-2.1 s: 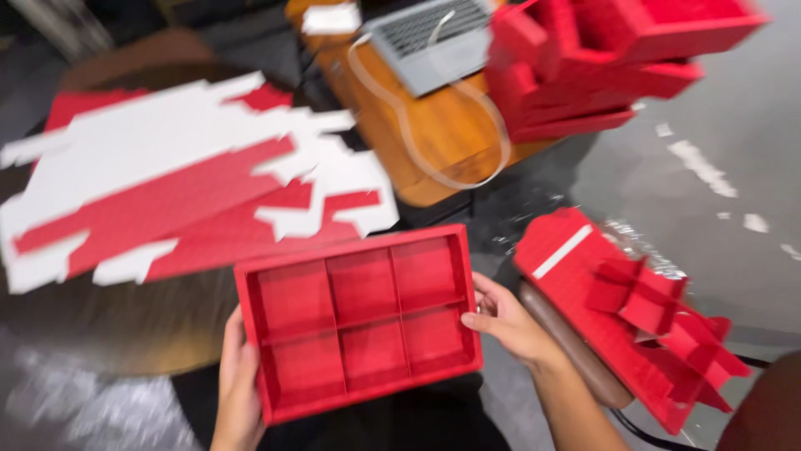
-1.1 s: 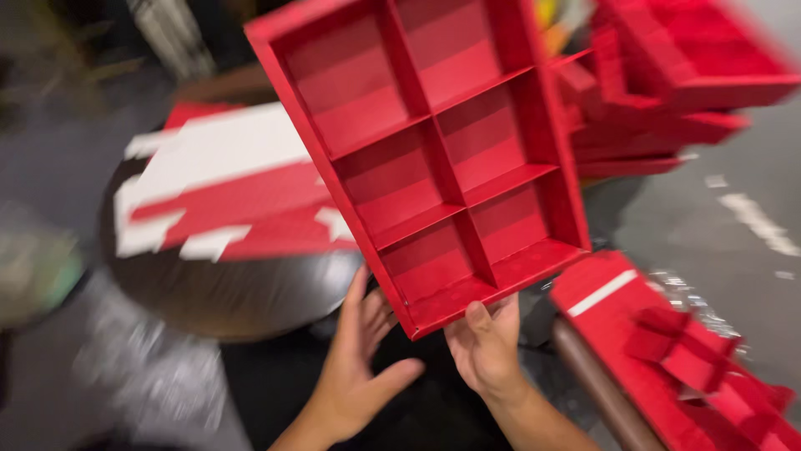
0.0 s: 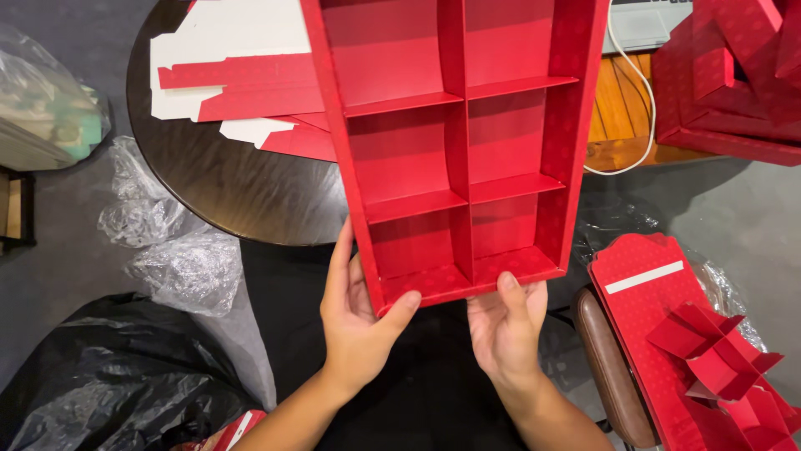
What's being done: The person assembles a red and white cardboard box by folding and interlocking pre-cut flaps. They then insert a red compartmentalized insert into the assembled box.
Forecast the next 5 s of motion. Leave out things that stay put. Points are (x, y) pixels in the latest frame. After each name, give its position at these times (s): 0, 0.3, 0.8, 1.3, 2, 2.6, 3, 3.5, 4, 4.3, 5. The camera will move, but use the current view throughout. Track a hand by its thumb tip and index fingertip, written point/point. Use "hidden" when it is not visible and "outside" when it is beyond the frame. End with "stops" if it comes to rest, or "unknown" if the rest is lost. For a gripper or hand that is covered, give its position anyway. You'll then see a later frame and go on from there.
red box with six compartments: (459, 132) (446, 127) (510, 129) (697, 100) outside hidden hidden hidden hidden hidden hidden
red and white cardboard box blank: (238, 50) (238, 50) (238, 50) (238, 50) (238, 50) (238, 50) (238, 50) (238, 50) (238, 50) (238, 50) (272, 35)
left hand: (414, 295)/(351, 218) (399, 265)/(351, 201) (438, 297)/(379, 221) (503, 260)/(496, 177) (502, 235)/(512, 200) (508, 346)/(526, 337) (521, 399)/(526, 388) (533, 430)/(554, 425) (500, 390)/(514, 384) (470, 316)/(477, 307) (352, 218)/(345, 197)
right hand: (508, 277)/(513, 235) (528, 268)/(535, 224) (505, 300)/(590, 270) (769, 271)/outside outside (538, 334)/(504, 272) (469, 366)/(450, 338) (479, 364)/(473, 345) (492, 374)/(475, 355) (446, 315)/(428, 281) (347, 89)/(347, 51)

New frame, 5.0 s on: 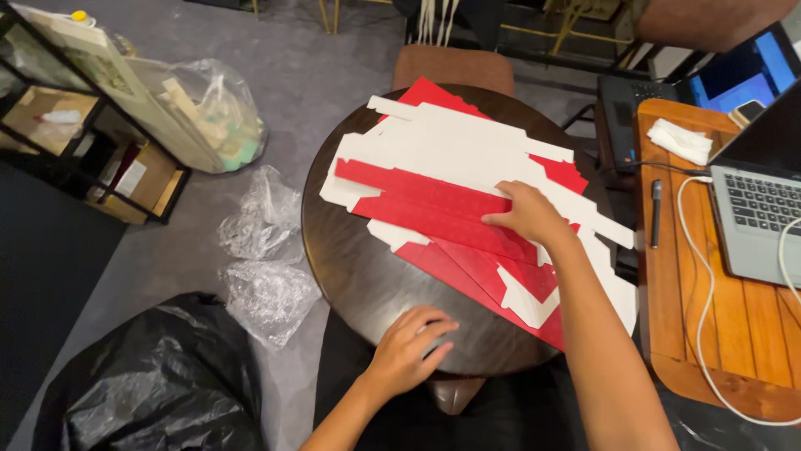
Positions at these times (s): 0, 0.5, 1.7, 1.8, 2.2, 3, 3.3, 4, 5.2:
red and white cardboard box blank: (448, 175) (452, 274) (460, 261) (459, 261) (469, 259) (449, 271) (446, 264) (457, 263) (458, 275)
left hand: (450, 347)/(452, 326) (400, 378)/(428, 350) (436, 379)/(444, 327) (435, 373)/(442, 326) (429, 313)/(425, 291) (415, 378)/(425, 359) (422, 347)/(422, 338) (423, 373)/(432, 351) (419, 383)/(429, 368)
right hand: (482, 217)/(493, 185) (495, 393)/(480, 381) (459, 328)/(464, 282) (456, 339)/(467, 288) (506, 318)/(507, 284) (499, 386)/(486, 368) (494, 360)/(498, 345) (438, 371)/(440, 347) (498, 390)/(491, 377)

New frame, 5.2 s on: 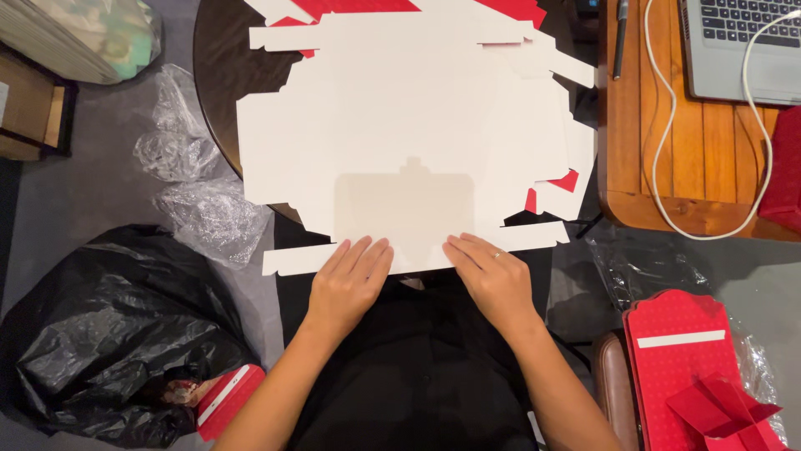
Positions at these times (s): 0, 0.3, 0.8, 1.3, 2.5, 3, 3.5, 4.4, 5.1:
red and white cardboard box blank: (403, 142) (399, 134) (397, 131) (397, 132) (409, 129) (404, 146) (393, 158) (388, 143) (385, 141)
left hand: (376, 263)/(385, 246) (380, 262)/(384, 247) (388, 213)/(378, 207) (381, 235)/(396, 202) (362, 240)/(349, 196) (390, 251)/(376, 243) (410, 269)/(404, 233) (379, 237)/(386, 225) (394, 245)/(388, 216)
right hand: (457, 255)/(449, 243) (454, 247)/(452, 236) (445, 218)/(454, 200) (444, 220)/(433, 200) (540, 252)/(581, 228) (477, 253)/(499, 232) (436, 250)/(430, 216) (429, 237)/(431, 213) (416, 238)/(421, 212)

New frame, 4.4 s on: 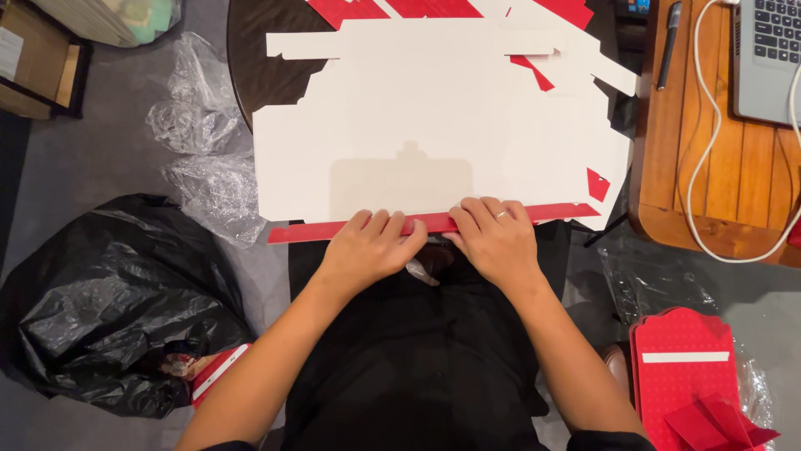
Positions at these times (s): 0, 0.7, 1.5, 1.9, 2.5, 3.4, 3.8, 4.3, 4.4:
red and white cardboard box blank: (419, 135) (417, 133) (419, 121) (419, 124) (417, 114) (417, 114) (414, 115) (410, 119) (409, 119)
left hand: (401, 231)/(410, 219) (416, 240)/(413, 210) (423, 226)/(395, 187) (411, 222)/(397, 185) (405, 176)/(397, 149) (401, 207)/(406, 194) (409, 203)/(404, 200) (424, 199)/(405, 192) (423, 200)/(405, 195)
right hand: (450, 234)/(456, 211) (438, 235)/(447, 209) (438, 230)/(451, 180) (454, 212)/(461, 186) (461, 200)/(443, 183) (442, 213)/(443, 185) (438, 207)/(446, 191) (423, 189)/(450, 184) (423, 193)/(451, 187)

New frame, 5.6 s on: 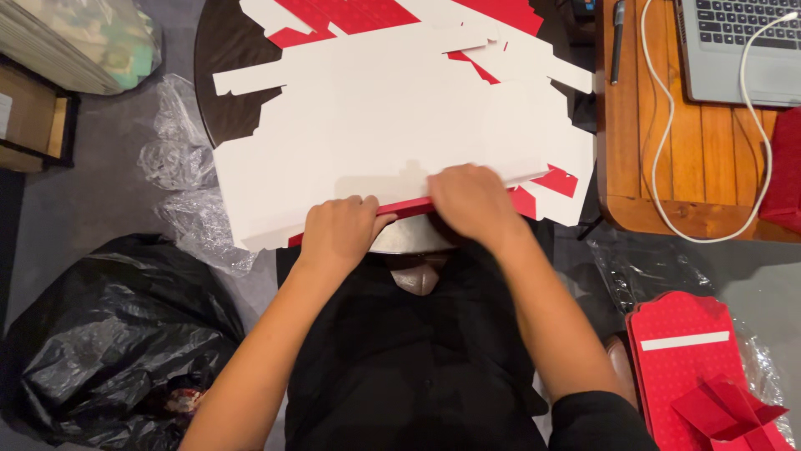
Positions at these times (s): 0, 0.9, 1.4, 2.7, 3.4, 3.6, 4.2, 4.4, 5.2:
red and white cardboard box blank: (379, 144) (387, 140) (388, 136) (420, 141) (399, 178) (401, 182) (412, 159) (405, 146) (405, 162)
left hand: (395, 218)/(360, 223) (393, 220)/(371, 222) (387, 222)/(353, 210) (411, 274)/(419, 234) (334, 252)/(372, 217) (367, 267)/(392, 230) (387, 229)/(379, 206) (393, 209)/(377, 173) (348, 295)/(342, 261)
right hand: (436, 189)/(448, 194) (398, 206)/(406, 216) (450, 168)/(478, 182) (489, 181)/(503, 146) (400, 216)/(397, 166) (427, 306)/(402, 259) (470, 231)/(491, 217) (456, 214)/(486, 171) (476, 255)/(457, 242)

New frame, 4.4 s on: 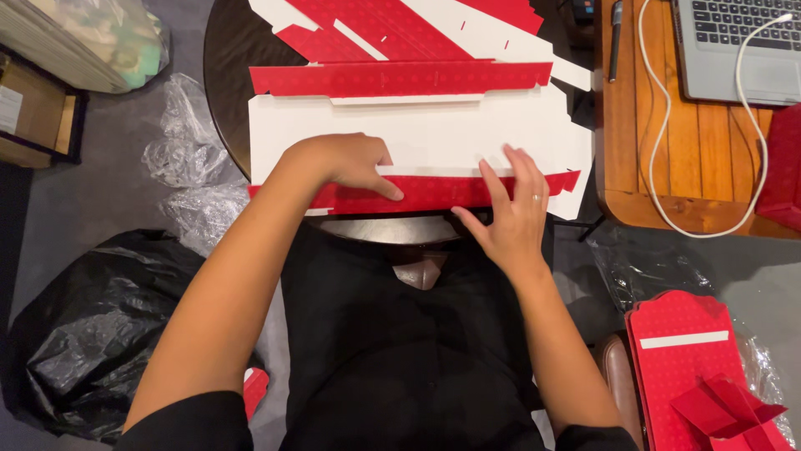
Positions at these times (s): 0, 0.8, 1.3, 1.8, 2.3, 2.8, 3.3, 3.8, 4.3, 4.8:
red and white cardboard box blank: (407, 140) (406, 155) (402, 198) (411, 180) (406, 157) (406, 154) (400, 156) (407, 158) (408, 159) (410, 147)
left hand: (395, 202)/(379, 167) (349, 284)/(344, 250) (306, 269)/(299, 246) (342, 253)/(344, 247) (330, 227)/(325, 217) (412, 253)/(409, 211) (386, 259)/(368, 211) (393, 215)/(376, 147) (374, 249)/(385, 229) (383, 229)/(370, 224)
right hand: (456, 208)/(485, 163) (475, 248)/(457, 235) (491, 267)/(476, 263) (478, 265)/(479, 274) (436, 218)/(433, 182) (430, 232)/(431, 182) (452, 234)/(467, 178) (480, 185)/(517, 127) (469, 253)/(457, 231) (457, 223)/(461, 214)

